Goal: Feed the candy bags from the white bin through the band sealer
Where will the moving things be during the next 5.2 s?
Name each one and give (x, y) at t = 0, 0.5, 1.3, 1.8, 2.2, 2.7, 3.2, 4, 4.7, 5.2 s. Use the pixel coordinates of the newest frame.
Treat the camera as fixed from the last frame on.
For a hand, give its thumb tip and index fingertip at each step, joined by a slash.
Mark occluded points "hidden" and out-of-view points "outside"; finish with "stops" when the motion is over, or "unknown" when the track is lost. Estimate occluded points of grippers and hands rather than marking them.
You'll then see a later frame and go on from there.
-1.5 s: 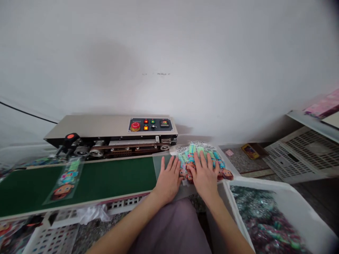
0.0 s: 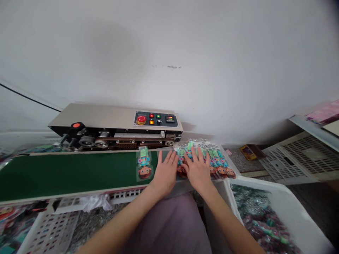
doll-print candy bag: (181, 162) (180, 163) (144, 163) (144, 163) (144, 163) hidden hidden hidden hidden hidden
doll-print candy bag: hidden hidden (179, 161) (175, 162) (148, 162) (148, 162) (148, 162) hidden hidden hidden
doll-print candy bag: hidden hidden hidden (183, 161) (179, 161) (177, 161) (175, 162) (104, 167) (104, 167) hidden
doll-print candy bag: hidden hidden hidden hidden hidden hidden (187, 163) (180, 161) (176, 163) (151, 161)
left hand: (176, 168)/(178, 156) (177, 169)/(178, 158) (180, 167)/(181, 156) (176, 166)/(175, 154) (177, 165)/(178, 153) (181, 169)/(181, 157) (183, 170)/(182, 157) (187, 172)/(185, 159) (185, 172)/(184, 158) (176, 167)/(175, 156)
right hand: (184, 162)/(185, 155) (186, 166)/(186, 158) (183, 163)/(183, 152) (189, 167)/(182, 158) (186, 166)/(182, 157) (182, 151)/(176, 148) (189, 168)/(189, 158) (187, 156)/(181, 149) (196, 163)/(192, 155) (186, 168)/(184, 158)

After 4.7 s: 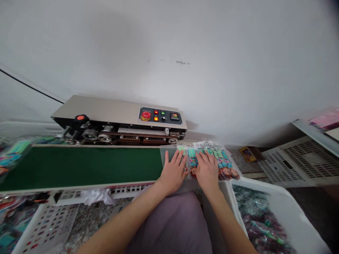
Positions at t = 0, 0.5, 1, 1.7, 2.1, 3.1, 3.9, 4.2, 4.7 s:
doll-print candy bag: (181, 161) (156, 157) (102, 160) hidden hidden hidden hidden hidden hidden
doll-print candy bag: (193, 162) (186, 161) (168, 159) (91, 162) (91, 162) hidden hidden hidden hidden
doll-print candy bag: hidden hidden hidden (204, 159) (202, 159) (172, 160) (83, 163) (83, 163) hidden
doll-print candy bag: hidden hidden hidden hidden hidden (186, 159) (172, 160) (141, 160) (141, 160)
left hand: (189, 170)/(188, 156) (180, 165)/(178, 154) (167, 163)/(167, 153) (183, 170)/(183, 162) (200, 167)/(198, 156) (174, 164)/(174, 153) (173, 162)/(174, 151) (184, 165)/(186, 154) (183, 163)/(182, 153)
right hand: (199, 162)/(195, 154) (189, 166)/(187, 156) (184, 162)/(182, 153) (201, 159)/(207, 150) (205, 164)/(209, 153) (183, 162)/(187, 152) (184, 161)/(185, 151) (188, 163)/(188, 152) (190, 164)/(190, 154)

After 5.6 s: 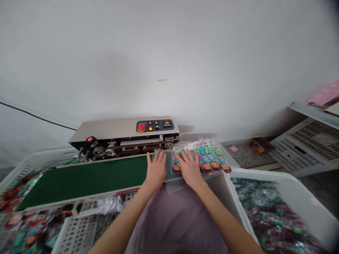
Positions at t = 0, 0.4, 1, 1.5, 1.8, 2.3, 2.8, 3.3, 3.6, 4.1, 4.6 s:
doll-print candy bag: (158, 162) (126, 168) (126, 168) hidden hidden hidden hidden hidden hidden hidden hidden
doll-print candy bag: (176, 161) (173, 158) (19, 194) (19, 194) (19, 194) hidden hidden hidden hidden hidden hidden
doll-print candy bag: hidden (181, 159) (167, 162) (124, 169) (124, 169) (124, 169) hidden hidden hidden hidden hidden
doll-print candy bag: hidden hidden (200, 159) (197, 159) (195, 157) (177, 158) (176, 160) (143, 167) (143, 167) (143, 167) hidden
doll-print candy bag: hidden hidden hidden hidden hidden hidden (185, 159) (180, 159) (179, 160) (164, 160) (121, 170)
left hand: (163, 164)/(167, 155) (177, 167)/(178, 156) (163, 167)/(164, 159) (124, 203)/(129, 191) (146, 211)/(151, 199) (174, 172)/(179, 165) (181, 168)/(182, 158) (182, 170)/(182, 160) (184, 171)/(184, 160) (168, 169)/(168, 159) (179, 168)/(181, 160)
right hand: (180, 162)/(176, 155) (182, 163)/(179, 155) (166, 162)/(167, 154) (200, 158)/(201, 150) (192, 160)/(197, 150) (180, 162)/(180, 154) (184, 162)/(185, 154) (183, 152)/(178, 148) (182, 151)/(177, 148) (191, 160)/(195, 150) (183, 160)/(182, 152)

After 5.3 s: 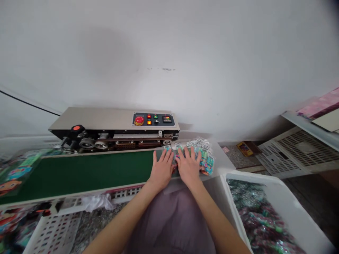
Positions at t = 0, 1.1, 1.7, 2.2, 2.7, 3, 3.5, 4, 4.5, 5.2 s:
doll-print candy bag: (168, 159) (47, 174) hidden hidden hidden hidden hidden hidden hidden hidden
doll-print candy bag: (177, 159) (129, 162) (129, 162) hidden hidden hidden hidden hidden hidden hidden
doll-print candy bag: hidden (173, 159) (138, 162) (82, 169) (82, 169) hidden hidden hidden hidden hidden
doll-print candy bag: hidden (186, 158) (176, 159) (172, 161) (176, 161) (174, 159) (129, 164) (129, 164) hidden hidden
doll-print candy bag: hidden hidden hidden hidden hidden (183, 157) (181, 159) (178, 160) (160, 161) (85, 170)
left hand: (173, 164)/(173, 154) (179, 163)/(182, 154) (161, 167)/(162, 158) (172, 163)/(173, 152) (176, 163)/(178, 152) (173, 161)/(175, 151) (178, 165)/(179, 156) (182, 162)/(183, 152) (160, 162)/(162, 152) (176, 168)/(178, 159)
right hand: (178, 157)/(179, 149) (188, 156)/(189, 148) (182, 154)/(183, 147) (185, 159)/(185, 150) (187, 156)/(190, 149) (184, 156)/(186, 150) (184, 150)/(180, 145) (187, 151)/(185, 146) (181, 153)/(182, 147) (179, 155)/(176, 150)

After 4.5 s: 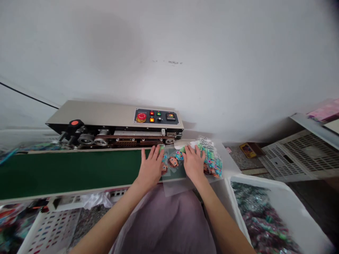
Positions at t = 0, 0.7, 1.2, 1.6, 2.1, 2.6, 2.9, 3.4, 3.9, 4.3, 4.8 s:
doll-print candy bag: (162, 161) (83, 167) (83, 167) hidden hidden hidden hidden hidden hidden hidden hidden
doll-print candy bag: (176, 157) (177, 160) (168, 158) (127, 163) (127, 163) hidden hidden hidden hidden hidden hidden
doll-print candy bag: hidden hidden hidden (210, 157) (199, 160) (198, 159) (180, 161) (157, 158) (102, 165) (102, 165) hidden
doll-print candy bag: hidden hidden hidden hidden hidden hidden hidden (187, 158) (183, 160) (177, 161) (145, 160)
left hand: (162, 162)/(164, 151) (179, 169)/(181, 159) (171, 166)/(172, 156) (193, 163)/(196, 157) (193, 167)/(193, 157) (197, 166)/(196, 154) (186, 166)/(186, 154) (176, 161)/(177, 152) (182, 167)/(187, 158) (180, 165)/(183, 155) (183, 163)/(191, 154)
right hand: (184, 153)/(185, 147) (182, 155)/(179, 150) (196, 154)/(196, 148) (208, 160)/(209, 151) (202, 162)/(201, 152) (205, 160)/(205, 151) (196, 161)/(198, 151) (191, 160)/(194, 151) (196, 161)/(197, 152) stops

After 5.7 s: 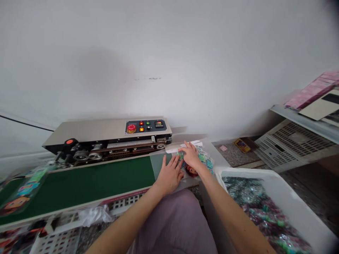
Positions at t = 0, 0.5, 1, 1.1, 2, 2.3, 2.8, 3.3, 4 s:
doll-print candy bag: (180, 162) (168, 162) (144, 166) (137, 167) (15, 198) hidden hidden hidden hidden
doll-print candy bag: hidden (184, 165) (172, 163) (172, 163) (170, 162) (166, 163) (134, 169) (134, 169) hidden
doll-print candy bag: hidden hidden hidden hidden (181, 160) (178, 162) (175, 159) (173, 164) (136, 168)
doll-print candy bag: hidden hidden hidden hidden hidden hidden (188, 159) (185, 161) (178, 160)
left hand: (185, 173)/(184, 161) (177, 169)/(175, 159) (153, 170)/(151, 159) (156, 175)/(154, 164) (180, 176)/(178, 162) (176, 175)/(174, 161) (169, 168)/(171, 159) (179, 174)/(181, 163) (164, 169)/(167, 160)
right hand: (186, 155)/(179, 152) (184, 164)/(186, 155) (173, 158)/(175, 153) (175, 156)/(174, 151) (183, 167)/(183, 159) (185, 163)/(185, 156) (181, 159)/(184, 152) (183, 162)/(186, 154) (175, 162)/(175, 156)

